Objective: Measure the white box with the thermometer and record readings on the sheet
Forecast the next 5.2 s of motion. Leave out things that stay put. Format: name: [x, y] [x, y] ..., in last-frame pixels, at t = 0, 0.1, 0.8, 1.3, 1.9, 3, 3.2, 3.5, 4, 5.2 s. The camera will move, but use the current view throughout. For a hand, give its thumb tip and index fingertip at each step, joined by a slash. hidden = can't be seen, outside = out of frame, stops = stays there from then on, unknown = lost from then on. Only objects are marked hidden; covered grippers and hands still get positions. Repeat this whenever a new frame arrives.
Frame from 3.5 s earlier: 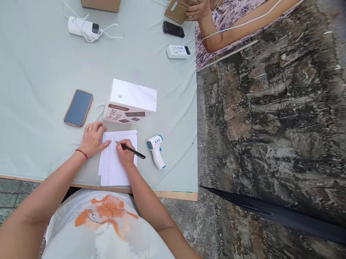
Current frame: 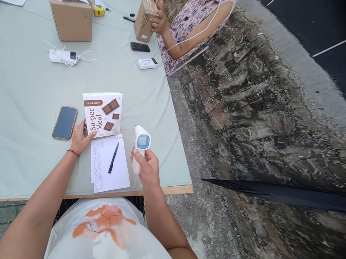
black pen: [114, 158] [114, 158] [115, 159] [131, 144] [119, 156] [116, 155] [116, 155] [115, 155] [114, 154] [112, 156]
right hand: [134, 152]/[132, 149] [134, 150]/[134, 145] [122, 150]/[115, 148] [119, 150]/[122, 151] [110, 153]/[110, 154] [109, 153]/[110, 155] [110, 153]/[110, 155] [110, 154]/[111, 155] [110, 153]/[111, 155] [114, 151]/[113, 150]

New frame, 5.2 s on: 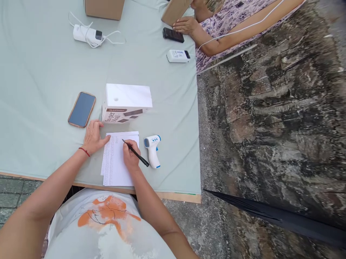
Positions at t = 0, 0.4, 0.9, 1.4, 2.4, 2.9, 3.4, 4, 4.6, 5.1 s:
white and blue infrared thermometer: [152, 150] [152, 150] [150, 146] [131, 135] [131, 138] [159, 149] [150, 145] [153, 149] stops
black pen: [136, 153] [124, 157] [129, 162] [129, 162] [129, 162] [129, 162] [129, 162] [121, 150] [116, 161] [157, 175]
left hand: [108, 136]/[104, 126] [106, 125]/[100, 105] [111, 124]/[104, 106] [108, 120]/[102, 110] [110, 122]/[103, 110] [108, 122]/[102, 109] [108, 122]/[99, 105] [108, 141]/[107, 133] [109, 141]/[110, 134] [104, 136]/[105, 130]
right hand: [126, 145]/[123, 144] [133, 150]/[126, 142] [145, 150]/[150, 145] [126, 137]/[123, 139] [126, 139]/[124, 140] [147, 153]/[141, 151] [144, 149]/[150, 143] [129, 148]/[125, 148] [124, 162]/[123, 162] [124, 145]/[123, 145]

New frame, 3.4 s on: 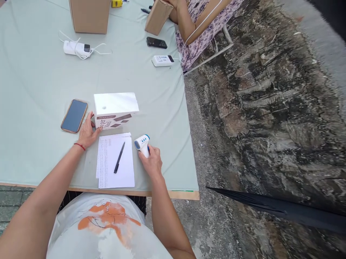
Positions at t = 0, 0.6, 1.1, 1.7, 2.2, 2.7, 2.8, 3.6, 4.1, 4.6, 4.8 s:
black pen: [119, 157] [113, 152] [113, 163] [129, 151] [127, 143] [130, 145] [129, 146] [124, 144] stops
left hand: [102, 127]/[93, 112] [103, 145]/[102, 138] [105, 146]/[105, 138] [100, 141]/[100, 135] [102, 140]/[102, 134] [105, 146]/[106, 137] [105, 146]/[106, 137] [103, 143]/[103, 134] stops
right hand: [139, 151]/[145, 145] [124, 151]/[121, 151] [121, 166]/[120, 165] [118, 148]/[118, 148] [116, 144]/[117, 142] [118, 144]/[119, 145] [117, 145]/[118, 146] [113, 144]/[114, 145] stops

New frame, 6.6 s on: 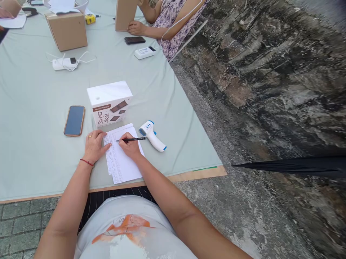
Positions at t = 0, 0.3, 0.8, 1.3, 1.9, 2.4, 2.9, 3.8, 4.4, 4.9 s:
right hand: [120, 141]/[122, 142] [120, 141]/[122, 143] [120, 142]/[122, 143] [122, 141]/[123, 143] [121, 141]/[122, 143] [122, 142]/[123, 143] [122, 141]/[123, 143] [122, 141]/[123, 143] [123, 141]/[124, 143] [126, 136]/[121, 133]

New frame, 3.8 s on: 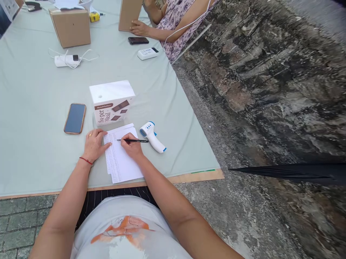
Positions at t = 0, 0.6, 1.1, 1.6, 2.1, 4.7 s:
white and blue infrared thermometer: [152, 137] [152, 137] [152, 137] [152, 137] [155, 132] [124, 130]
black pen: [133, 140] [133, 141] [133, 143] [122, 147] stops
left hand: [109, 143]/[107, 135] [109, 143]/[107, 135] [102, 130]/[88, 117] [104, 122]/[92, 112] [105, 123]/[99, 116] unknown
right hand: [122, 141]/[123, 142] [122, 141]/[124, 143] [125, 136]/[121, 133] [135, 139]/[132, 129] [151, 138]/[155, 135] [116, 130]/[120, 137]

